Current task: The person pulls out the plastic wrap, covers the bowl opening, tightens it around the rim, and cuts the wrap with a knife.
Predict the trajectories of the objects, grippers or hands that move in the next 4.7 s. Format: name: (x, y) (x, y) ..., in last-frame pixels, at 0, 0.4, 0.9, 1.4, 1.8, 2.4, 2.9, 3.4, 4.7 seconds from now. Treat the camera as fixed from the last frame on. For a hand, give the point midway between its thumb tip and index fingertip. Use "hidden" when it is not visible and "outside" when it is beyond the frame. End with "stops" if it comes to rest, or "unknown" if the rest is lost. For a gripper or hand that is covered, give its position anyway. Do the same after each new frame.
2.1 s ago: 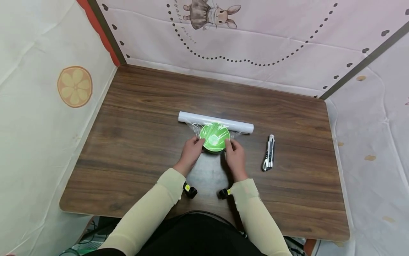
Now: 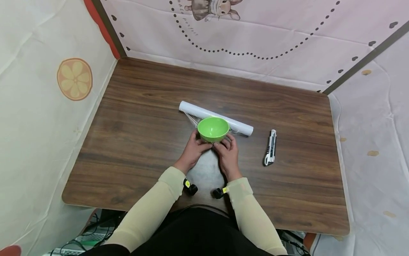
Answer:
left hand: (199, 136) (196, 134) (196, 132) (197, 129) stops

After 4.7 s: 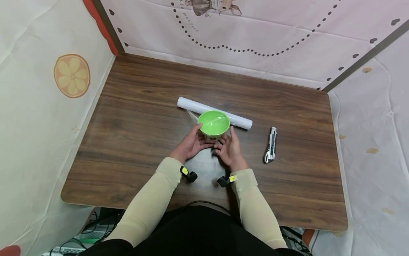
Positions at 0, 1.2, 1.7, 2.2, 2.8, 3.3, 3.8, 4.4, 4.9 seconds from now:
right hand: (215, 129) (210, 141) (208, 138) (209, 138) (210, 139) (211, 139) (209, 140) (210, 143) (209, 140)

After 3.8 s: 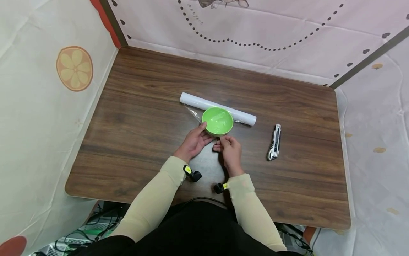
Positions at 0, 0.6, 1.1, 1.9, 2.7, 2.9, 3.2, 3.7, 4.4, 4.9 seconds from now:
right hand: (212, 137) (213, 139) (212, 136) (222, 125) (221, 128) (221, 129) (220, 131) (220, 131) (231, 127) (235, 116)

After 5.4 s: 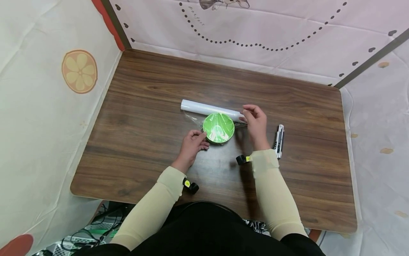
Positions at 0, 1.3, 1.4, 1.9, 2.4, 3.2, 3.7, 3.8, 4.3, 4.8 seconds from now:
green bowl: (219, 128) (218, 129) (218, 129) (218, 128) (216, 127) (215, 126) (212, 124) stops
roll of plastic wrap: (219, 111) (218, 111) (218, 111) (217, 111) (220, 112) (231, 116) (233, 123) (233, 125) (233, 126) (237, 127)
left hand: (196, 133) (199, 131) (199, 130) (198, 130) (195, 126) (193, 118) (191, 114) (192, 114) (192, 111) (194, 109)
right hand: (234, 109) (217, 110) (217, 111) (215, 111) (218, 113) (226, 117) (225, 122) (226, 122) (223, 126) (225, 129)

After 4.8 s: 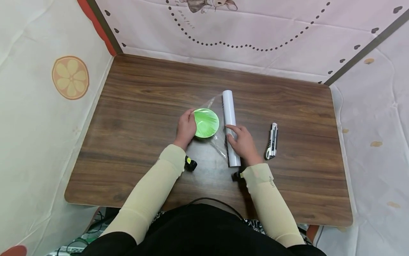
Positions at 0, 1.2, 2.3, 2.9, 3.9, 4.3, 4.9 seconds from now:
right hand: (219, 130) (226, 130) (226, 131) (236, 129) (263, 134) (264, 139) (263, 138)

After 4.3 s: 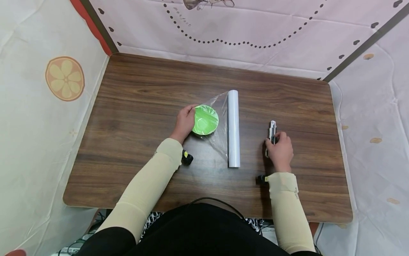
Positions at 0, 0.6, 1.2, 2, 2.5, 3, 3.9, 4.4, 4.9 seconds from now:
right hand: (263, 137) (262, 137) (262, 135) (265, 127) (265, 131) (265, 129) (264, 128) (263, 128) (262, 132)

